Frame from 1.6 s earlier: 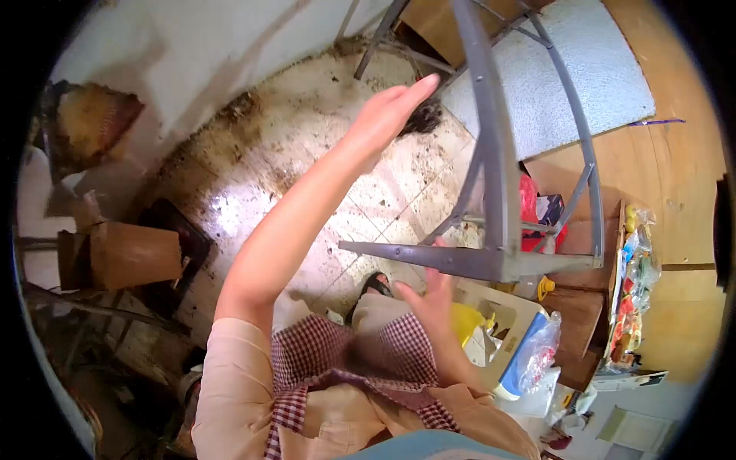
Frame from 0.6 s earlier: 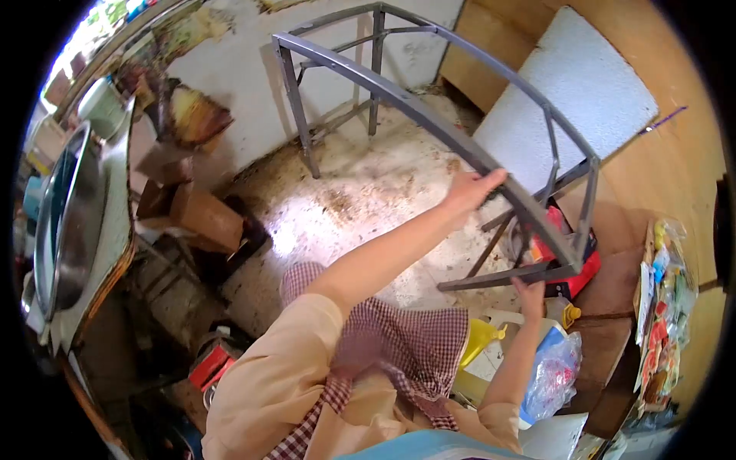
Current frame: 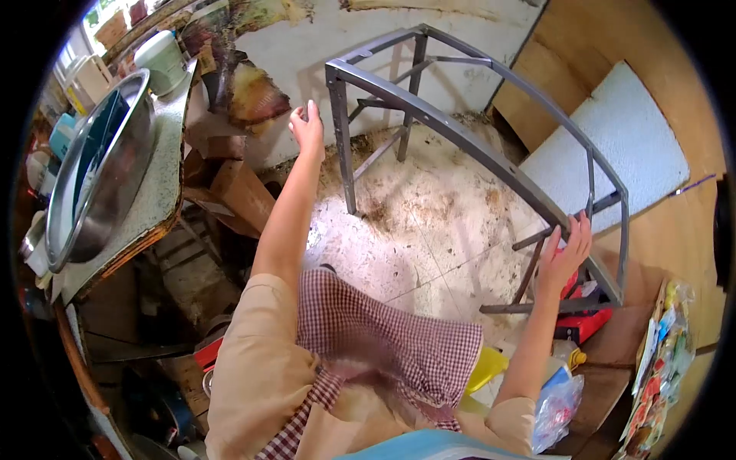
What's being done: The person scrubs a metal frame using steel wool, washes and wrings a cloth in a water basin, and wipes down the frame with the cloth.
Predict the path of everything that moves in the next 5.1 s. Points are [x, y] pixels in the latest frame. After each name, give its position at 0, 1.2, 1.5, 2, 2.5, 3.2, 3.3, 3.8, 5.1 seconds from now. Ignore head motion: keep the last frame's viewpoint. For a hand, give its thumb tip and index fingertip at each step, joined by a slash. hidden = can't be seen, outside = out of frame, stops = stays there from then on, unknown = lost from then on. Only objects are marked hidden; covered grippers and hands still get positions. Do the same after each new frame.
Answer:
grey metal table frame: [466, 147] [527, 194] [534, 207] [527, 209] [538, 225] [544, 232] [543, 232] [539, 228] [465, 155]
steel wool scrubber: [306, 113] hidden hidden hidden hidden hidden hidden hidden [395, 118]
left hand: [314, 103]/[301, 111] [528, 215]/[531, 209] [539, 218]/[541, 211] [485, 159]/[469, 156] [478, 147]/[464, 149] [470, 146]/[456, 147] [470, 144]/[457, 144] [463, 142]/[451, 142] [396, 123]/[396, 113]
right hand: [562, 229]/[574, 216] [597, 280]/[597, 265] [591, 294]/[591, 280] [524, 207]/[534, 204] [606, 287]/[610, 286] [604, 294]/[610, 289] [617, 310]/[624, 306] [614, 299]/[617, 294] [465, 143]/[470, 164]

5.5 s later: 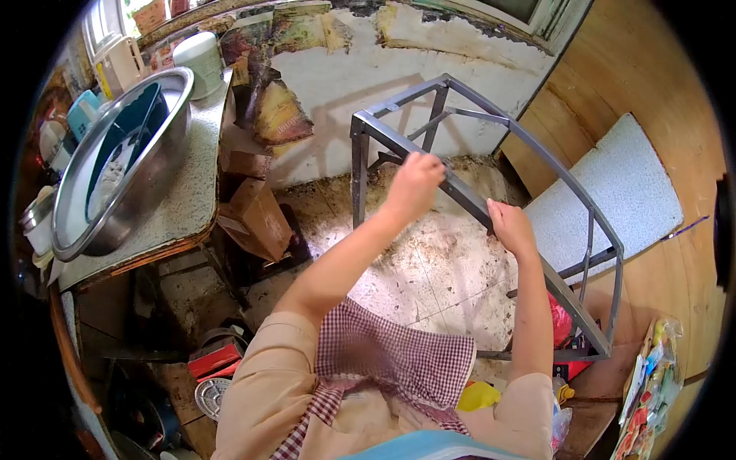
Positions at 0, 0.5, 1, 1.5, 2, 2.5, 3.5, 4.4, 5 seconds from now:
grey metal table frame: [483, 209] [480, 206] [472, 199] [466, 197] [464, 202] [477, 219] [451, 207] [442, 202] [421, 181]
steel wool scrubber: [443, 168] [379, 124] [347, 166] [353, 149] [356, 151] [353, 155] [345, 201] [364, 242] [384, 211]
left hand: [436, 172]/[438, 169] [383, 135]/[382, 135] [348, 170]/[343, 166] [368, 157]/[348, 138] [370, 161]/[355, 145] [366, 163]/[350, 150] [346, 205]/[341, 194] [368, 246]/[361, 238] [364, 212]/[351, 190]
right hand: [491, 201]/[491, 218] [488, 205]/[493, 219] [486, 204]/[493, 217] [499, 234]/[495, 203] [499, 234]/[495, 202] [503, 244]/[499, 213] [511, 262]/[506, 230] [415, 272]/[424, 246] [381, 202]/[387, 196]

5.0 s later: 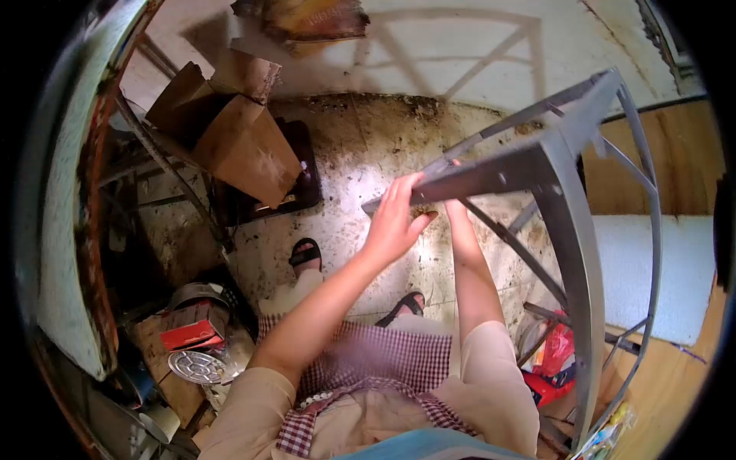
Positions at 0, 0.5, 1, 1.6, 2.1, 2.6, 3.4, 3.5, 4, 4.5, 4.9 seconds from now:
grey metal table frame: [558, 242] [526, 215] [517, 221] [516, 220] [514, 227] [515, 231] [513, 229] [512, 227] [512, 228] [532, 278] [549, 300]
steel wool scrubber: [447, 189] [464, 157] [469, 152] [464, 158] [463, 162] [449, 175] [422, 199] [394, 222] [401, 244] [397, 280] [370, 303]
left hand: [430, 215]/[420, 171] [411, 242]/[410, 221] [420, 250]/[408, 229] [408, 255]/[408, 231] [410, 257]/[406, 232] [408, 258]/[405, 235] [397, 259]/[403, 235] [398, 260]/[403, 235] [396, 261]/[401, 239] [371, 266]/[366, 246] [371, 303]/[365, 289]
right hand: [442, 168]/[452, 160] [454, 165]/[460, 158] [467, 160]/[470, 151] [457, 169]/[457, 167] [451, 171]/[457, 165] [398, 219]/[402, 215] [406, 203]/[412, 204] [394, 213]/[398, 215] [395, 249]/[391, 236] [398, 277]/[402, 270] [393, 330]/[412, 301]

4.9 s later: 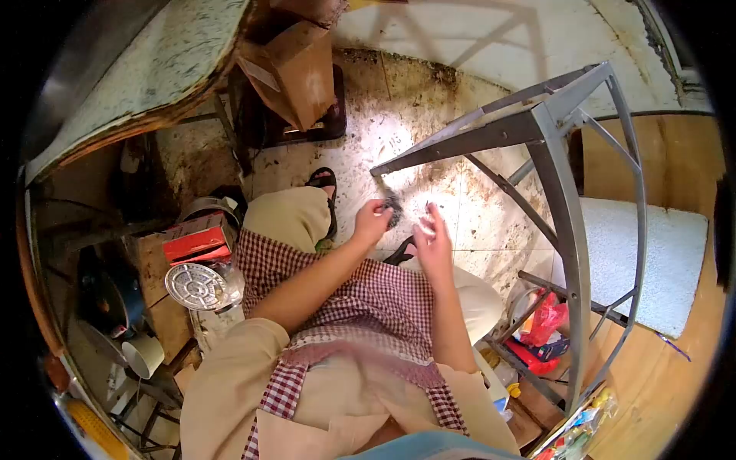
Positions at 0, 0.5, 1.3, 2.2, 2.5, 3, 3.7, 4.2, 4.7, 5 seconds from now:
grey metal table frame: [552, 207] [556, 171] [523, 129] [525, 135] [565, 147] [565, 144] [554, 148] [549, 223] [568, 218] [583, 192]
steel wool scrubber: [391, 210] [417, 133] [388, 126] [418, 116] [429, 148] [438, 162] [450, 180] [520, 328] [573, 330] [610, 280]
left hand: [393, 209]/[387, 198] [419, 135]/[413, 123] [392, 129]/[385, 124] [416, 119]/[415, 111] [427, 157]/[427, 143] [470, 104]/[475, 82] [452, 128]/[456, 109] [419, 140]/[419, 130] [397, 147]/[397, 136] [434, 202]/[430, 185]
right hand: [416, 225]/[434, 202] [453, 106]/[462, 99] [465, 87]/[478, 79] [464, 85]/[476, 78] [435, 146]/[437, 142] [441, 110]/[440, 100] [453, 174]/[449, 169] [531, 333]/[534, 317] [598, 334]/[595, 314] [633, 280]/[619, 269]

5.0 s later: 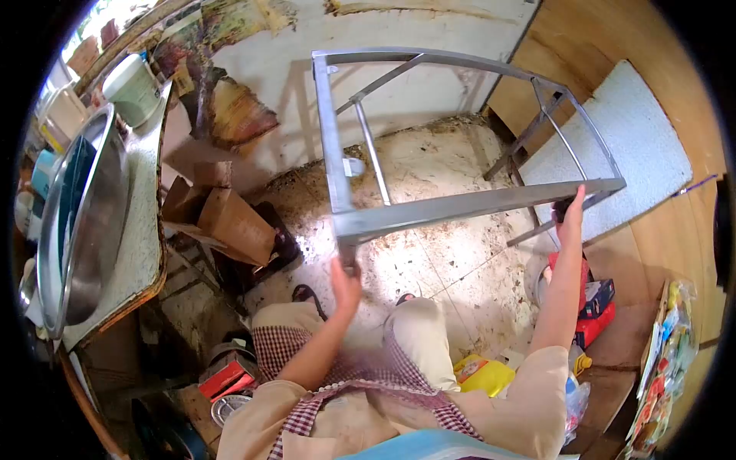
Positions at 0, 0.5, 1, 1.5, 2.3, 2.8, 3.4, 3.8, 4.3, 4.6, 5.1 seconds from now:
grey metal table frame: [454, 172] [459, 186] [425, 189] [434, 161] [422, 174] [423, 174] [427, 199] [426, 202] [426, 197] [426, 187] [432, 186]
steel wool scrubber: [561, 209] [553, 293] [351, 228] [346, 157] [354, 170] [351, 220] [366, 205] [405, 279] [393, 249] [391, 254] [385, 244]
left hand: [358, 267]/[346, 258] [427, 301]/[425, 284] [354, 228]/[350, 214] [351, 156]/[346, 148] [348, 179]/[354, 169] [348, 213]/[347, 209] [366, 213]/[369, 207] [399, 284]/[405, 281] [390, 249]/[387, 249] [386, 250]/[384, 247] [384, 247]/[383, 245]
right hand: [581, 188]/[563, 193] [565, 284]/[567, 274] [429, 280]/[425, 248] [475, 239]/[477, 205] [476, 233]/[485, 211] [496, 244]/[517, 218] [489, 245]/[509, 214] [473, 231]/[496, 208] [476, 230]/[495, 213] [484, 239]/[499, 217] [499, 255]/[514, 229]

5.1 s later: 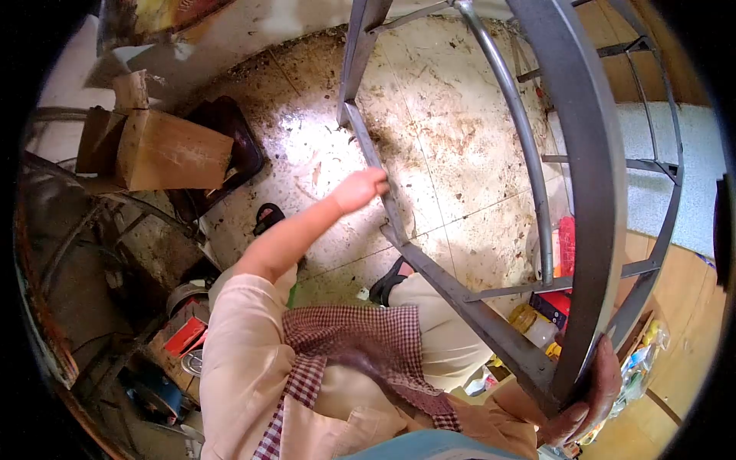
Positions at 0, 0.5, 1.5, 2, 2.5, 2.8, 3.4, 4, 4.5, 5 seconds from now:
grey metal table frame: [538, 201] [538, 220] [545, 225] [548, 246] [550, 270] [552, 270] [551, 278] [559, 290] [552, 288] [552, 275]
steel wool scrubber: [384, 179] [375, 143] [395, 191] [405, 237] [392, 206] [407, 240] [407, 239] [391, 185] [405, 220] [381, 221]
left hand: [382, 183]/[380, 180] [373, 159]/[373, 158] [389, 194]/[386, 188] [401, 238]/[400, 234] [391, 218]/[390, 213] [396, 246]/[403, 240] [399, 240]/[401, 235] [387, 194]/[392, 185] [397, 232]/[402, 228] [374, 221]/[377, 216]
right hand: [575, 413]/[608, 341] [588, 410]/[613, 338] [585, 414]/[605, 341] [579, 410]/[593, 339] [583, 412]/[590, 340] [583, 413]/[588, 341] [584, 407]/[597, 334] [590, 400]/[605, 330] [583, 404]/[595, 335] [581, 403]/[586, 338]

